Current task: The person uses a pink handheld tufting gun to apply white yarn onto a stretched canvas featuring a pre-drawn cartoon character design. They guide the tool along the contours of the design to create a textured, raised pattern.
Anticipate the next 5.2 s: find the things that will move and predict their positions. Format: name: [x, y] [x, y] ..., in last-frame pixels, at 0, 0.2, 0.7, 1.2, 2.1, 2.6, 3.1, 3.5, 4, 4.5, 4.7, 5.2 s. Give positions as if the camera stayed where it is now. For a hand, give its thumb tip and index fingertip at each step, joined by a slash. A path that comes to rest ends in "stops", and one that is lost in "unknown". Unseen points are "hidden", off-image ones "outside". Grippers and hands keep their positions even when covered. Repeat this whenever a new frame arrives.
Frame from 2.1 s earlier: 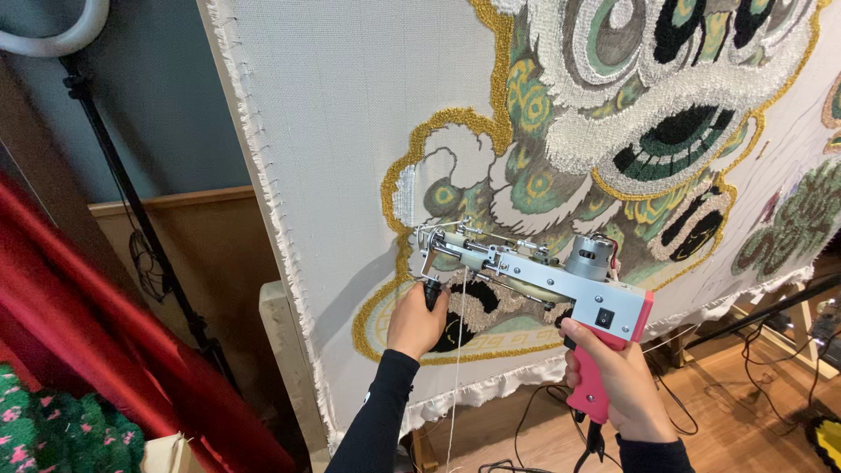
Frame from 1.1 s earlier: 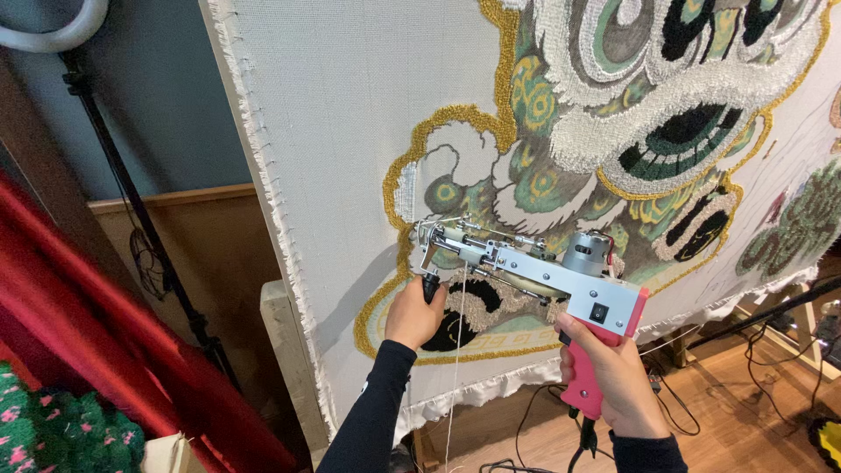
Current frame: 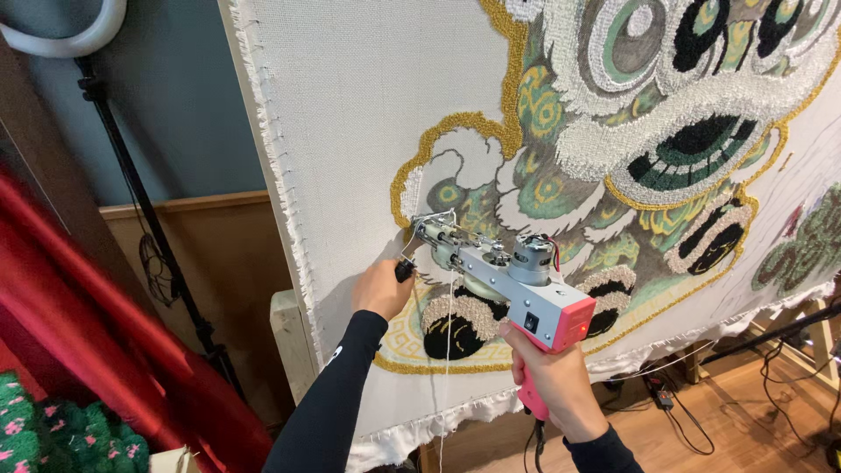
pink and silver tufting gun: [515, 294] [518, 293] [520, 284] [522, 277] [528, 261] [532, 250] [537, 238] [540, 237] [540, 234] [541, 234] [543, 235] [581, 238]
left hand: [414, 275]/[403, 278] [415, 271]/[404, 273] [416, 265]/[405, 268] [417, 258]/[403, 262] [419, 244]/[405, 251] [418, 237]/[405, 241] [421, 230]/[406, 229] [421, 226]/[407, 226] [422, 223]/[410, 228] [423, 221]/[409, 224] [423, 221]/[411, 225] [485, 242]/[479, 225]
right hand: [505, 331]/[511, 338] [507, 330]/[509, 332] [509, 324]/[511, 326] [510, 316]/[516, 319] [513, 303]/[516, 308] [517, 294]/[522, 296] [521, 283]/[526, 287] [524, 280]/[527, 284] [525, 278]/[528, 280] [525, 278]/[526, 282] [528, 279]/[531, 282] [589, 288]/[568, 284]

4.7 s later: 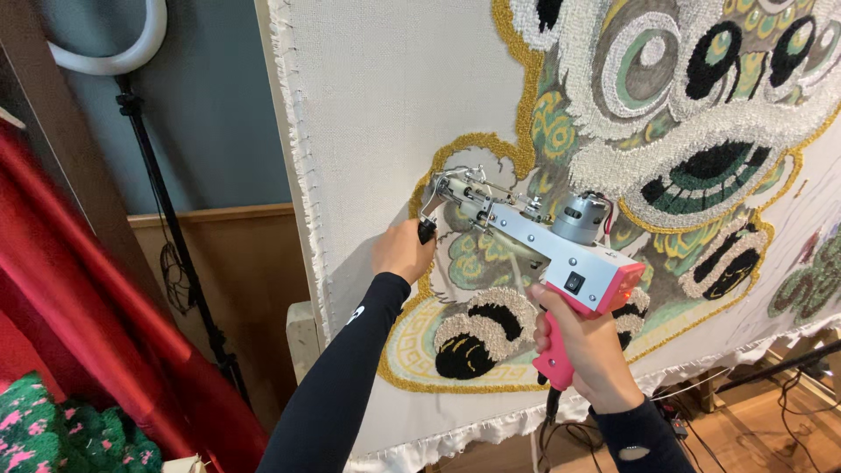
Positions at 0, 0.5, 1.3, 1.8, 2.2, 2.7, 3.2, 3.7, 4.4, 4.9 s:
pink and silver tufting gun: [552, 251] [590, 255] [625, 302] [597, 319] [593, 320] [590, 319] [588, 319] [597, 328] [592, 324] [605, 327]
left hand: [435, 235]/[423, 239] [495, 257]/[489, 240] [512, 295]/[518, 301] [491, 323]/[493, 331] [489, 332]/[488, 340] [487, 332]/[486, 338] [491, 319]/[492, 324] [495, 325]/[491, 330] stops
right hand: [537, 293]/[539, 297] [597, 304]/[576, 300] [638, 354]/[612, 352] [611, 366]/[589, 365] [605, 367]/[584, 369] [601, 364]/[581, 367] [599, 363]/[580, 368] [612, 372]/[583, 378] [605, 366]/[578, 373] [626, 372]/[590, 382]

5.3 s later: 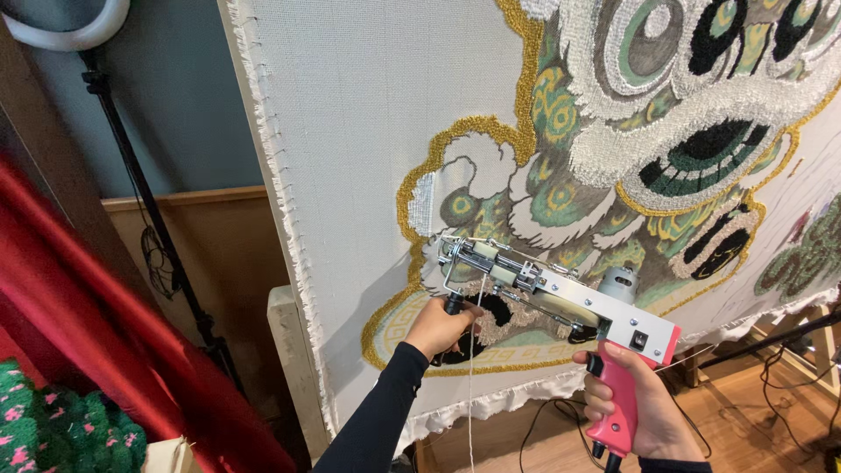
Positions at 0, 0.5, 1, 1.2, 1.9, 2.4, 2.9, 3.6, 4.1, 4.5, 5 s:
pink and silver tufting gun: [591, 304] [586, 301] [583, 299] [582, 298] [547, 288] [542, 291] [537, 292] [529, 291] [530, 283] [535, 277] [537, 265]
left hand: [476, 312]/[477, 317] [472, 310]/[474, 314] [467, 309]/[473, 311] [467, 304]/[473, 306] [459, 287]/[455, 292] [453, 286]/[449, 294] [451, 288]/[444, 296] [434, 268]/[421, 281] [437, 261]/[420, 277] [439, 254]/[423, 272] [442, 246]/[423, 266]
right hand: [611, 348]/[577, 358] [604, 345]/[571, 356] [601, 342]/[570, 355] [597, 341]/[568, 354] [538, 331]/[541, 334] [530, 333]/[533, 336] [526, 336]/[530, 340] [512, 330]/[515, 336] [513, 323]/[513, 324] [520, 316]/[523, 322] [524, 306]/[524, 312]

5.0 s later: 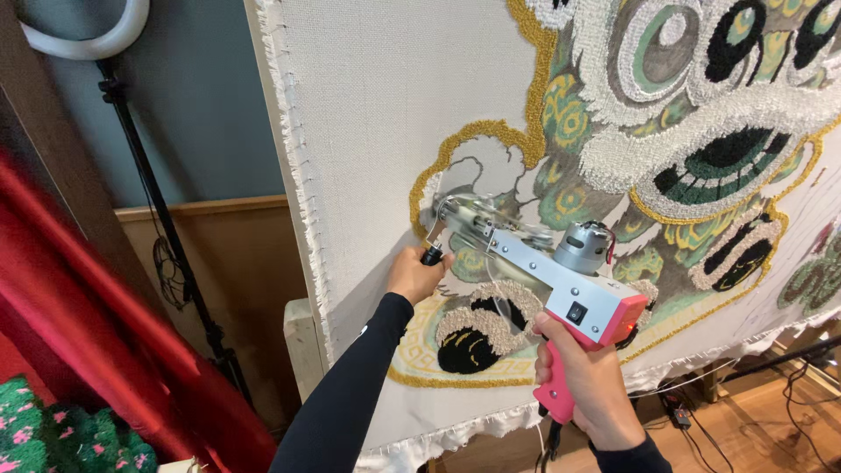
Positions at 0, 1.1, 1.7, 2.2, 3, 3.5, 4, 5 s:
pink and silver tufting gun: [553, 279] [560, 259] [567, 249] [573, 247] [636, 267] [650, 292] [617, 313] [607, 312]
left hand: [454, 257]/[435, 277] [456, 240]/[438, 258] [459, 229]/[442, 251] [462, 226]/[442, 249] [522, 260]/[529, 260] [528, 279]/[530, 283] [512, 314]/[510, 320] [504, 320]/[497, 324]
right hand: [541, 321]/[541, 327] [547, 303]/[542, 310] [554, 292]/[547, 301] [561, 291]/[558, 294] [649, 324]/[621, 319] [670, 348]/[629, 346] [637, 367]/[608, 366] [624, 363]/[596, 365]

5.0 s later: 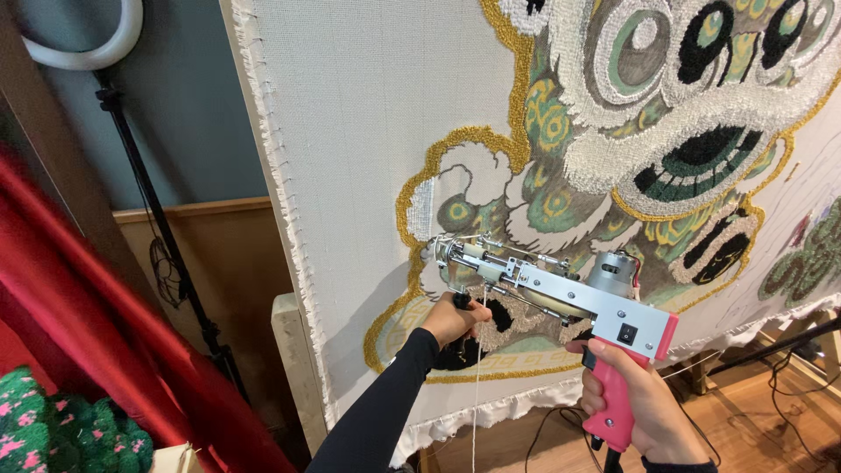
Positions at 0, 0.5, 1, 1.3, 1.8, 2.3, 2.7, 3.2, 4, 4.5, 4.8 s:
pink and silver tufting gun: [583, 301] [560, 288] [538, 295] [537, 295] [531, 292] [534, 281] [536, 273] [536, 270] [541, 255] [550, 241] [554, 236]
left hand: [488, 311]/[482, 316] [478, 290]/[474, 296] [462, 284]/[460, 293] [463, 282]/[460, 289] [456, 270]/[445, 282] [457, 261]/[445, 280] [455, 250]/[444, 266] [454, 249]/[446, 269] [458, 235]/[446, 258] [460, 225]/[452, 245] [461, 218]/[453, 241]
right hand: [596, 347]/[572, 350] [565, 330]/[548, 334] [530, 334]/[533, 339] [529, 334]/[528, 335] [518, 331]/[520, 335] [523, 321]/[522, 328] [525, 310]/[523, 319] [525, 308]/[523, 316] [531, 293]/[528, 303] [540, 281]/[537, 294] [543, 275]/[540, 286]

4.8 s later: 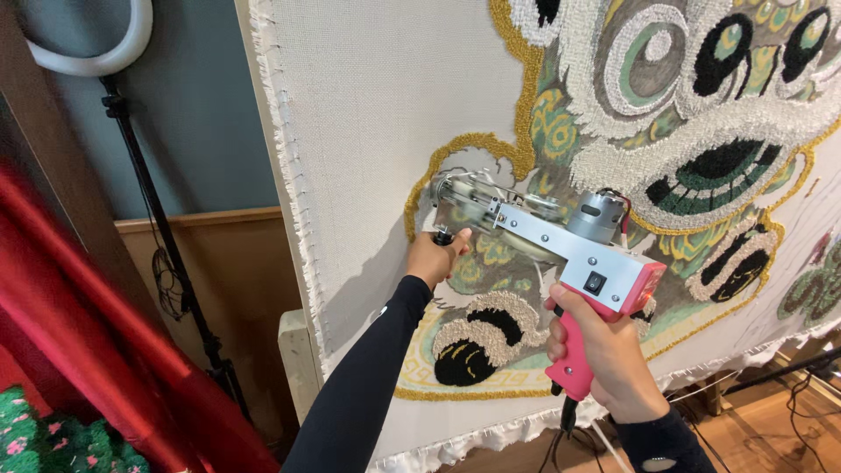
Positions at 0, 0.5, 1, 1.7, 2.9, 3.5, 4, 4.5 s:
pink and silver tufting gun: [566, 251] [570, 249] [589, 256] [656, 290] [610, 329] [601, 325] [582, 312] [565, 312]
left hand: [470, 231]/[461, 254] [471, 228]/[462, 252] [489, 242]/[482, 241] [536, 279]/[533, 286] [511, 327]/[501, 331] [509, 326]/[499, 330] [498, 311]/[491, 316] [481, 298]/[473, 303]
right hand: [558, 293]/[554, 304] [564, 294]/[555, 300] [584, 304]/[562, 306] [676, 350]/[640, 341] [627, 378]/[596, 379] [616, 374]/[589, 375] [591, 358]/[572, 365] [568, 359]/[555, 356]

